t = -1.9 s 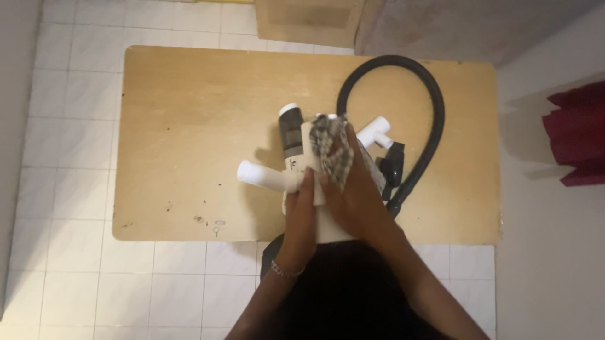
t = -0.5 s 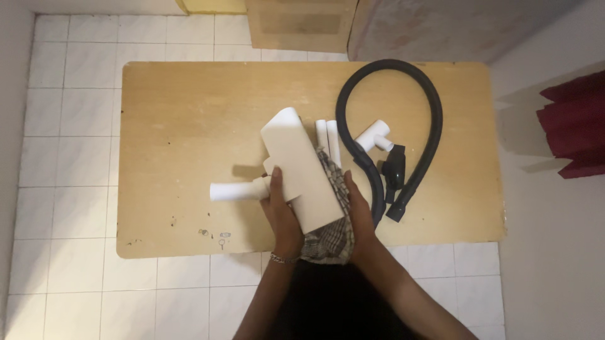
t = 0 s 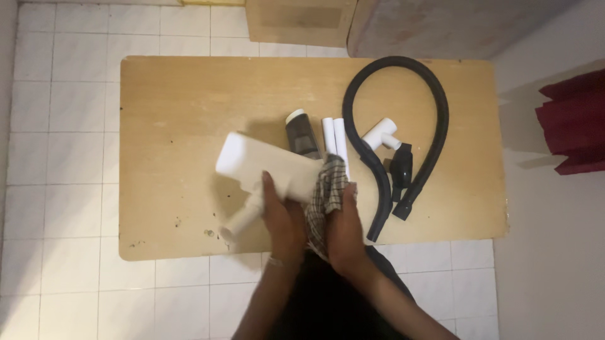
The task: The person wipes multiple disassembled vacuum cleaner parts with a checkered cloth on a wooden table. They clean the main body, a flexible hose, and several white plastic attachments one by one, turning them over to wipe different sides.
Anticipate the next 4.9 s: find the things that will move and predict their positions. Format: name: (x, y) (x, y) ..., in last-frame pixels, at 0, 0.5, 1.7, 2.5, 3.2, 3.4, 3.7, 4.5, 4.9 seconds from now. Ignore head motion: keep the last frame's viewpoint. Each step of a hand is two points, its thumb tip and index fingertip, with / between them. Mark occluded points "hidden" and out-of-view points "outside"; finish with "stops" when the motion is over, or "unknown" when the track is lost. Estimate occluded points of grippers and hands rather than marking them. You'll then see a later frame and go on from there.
checkered cloth: (326, 198) (318, 214) (334, 222) (352, 216) (384, 241) (420, 220) (448, 191) (410, 203) (415, 190)
black vacuum brush attachment: (402, 166) (402, 166) (402, 166) (394, 158) (367, 187) (357, 185) (363, 190) (357, 173) (366, 179)
left hand: (270, 184)/(277, 170) (291, 185)/(280, 178) (264, 169)/(255, 180) (248, 198)/(239, 208) (361, 175)/(374, 178) (355, 173)/(379, 177) (374, 179)/(377, 183) (360, 181)/(369, 174) (376, 177)/(376, 169)
right hand: (352, 188)/(321, 179) (335, 203)/(313, 194) (367, 198)/(365, 197) (383, 168)/(399, 170) (382, 208)/(382, 207) (428, 196)/(420, 188) (460, 171)/(457, 156) (414, 226)/(404, 205) (422, 196)/(417, 185)

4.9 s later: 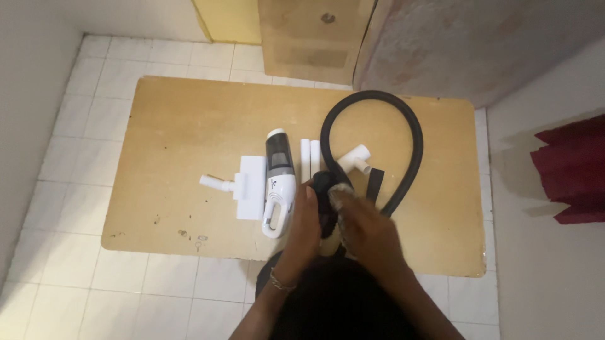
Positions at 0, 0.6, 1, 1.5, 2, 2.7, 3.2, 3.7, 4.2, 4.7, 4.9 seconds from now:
checkered cloth: (342, 206) (353, 197) (345, 200) (345, 214) (336, 198) (354, 227) (357, 213) (321, 196) (352, 221) (342, 181) (329, 187)
black vacuum brush attachment: (324, 198) (327, 201) (322, 190) (323, 193) (319, 197) (315, 202) (347, 237) (328, 222) (303, 194) (317, 195) (315, 194)
left hand: (308, 190)/(319, 185) (318, 188)/(321, 177) (323, 192)/(316, 177) (323, 197)/(318, 181) (323, 196)/(327, 188) (298, 189)/(323, 192) (346, 202)/(360, 207) (309, 193)/(316, 195) (285, 181)/(308, 187) (310, 184)/(320, 182) (305, 182)/(314, 180)
right hand: (350, 213)/(344, 201) (360, 201)/(359, 190) (332, 227)/(325, 218) (345, 230)/(332, 220) (344, 189)/(339, 186) (356, 217)/(365, 228) (361, 202)/(359, 186) (337, 215)/(334, 203) (377, 192)/(370, 196) (329, 211)/(324, 188) (332, 218)/(322, 196)

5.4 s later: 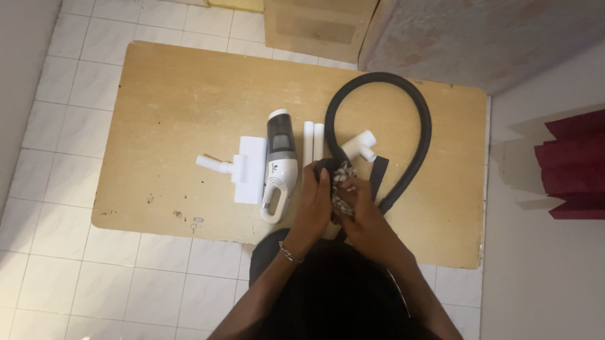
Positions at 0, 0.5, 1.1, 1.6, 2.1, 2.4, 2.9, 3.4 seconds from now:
checkered cloth: (343, 187) (349, 201) (337, 225) (316, 188) (306, 202) (281, 198) (266, 207) (258, 220)
black vacuum brush attachment: (327, 174) (337, 166) (308, 174) (295, 187) (261, 180) (255, 214) (245, 198) (218, 196)
left hand: (324, 172)/(322, 163) (334, 165)/(333, 155) (295, 152)/(309, 155) (276, 162)/(305, 162) (234, 158)/(264, 162) (247, 176)/(264, 173) (230, 173)/(245, 170) (211, 179)/(208, 177)
right hand: (339, 212)/(343, 186) (345, 208)/(353, 191) (362, 205)/(358, 194) (320, 212)/(321, 183) (322, 206)/(320, 183) (290, 204)/(286, 204) (264, 212)/(259, 203) (266, 211)/(259, 209)

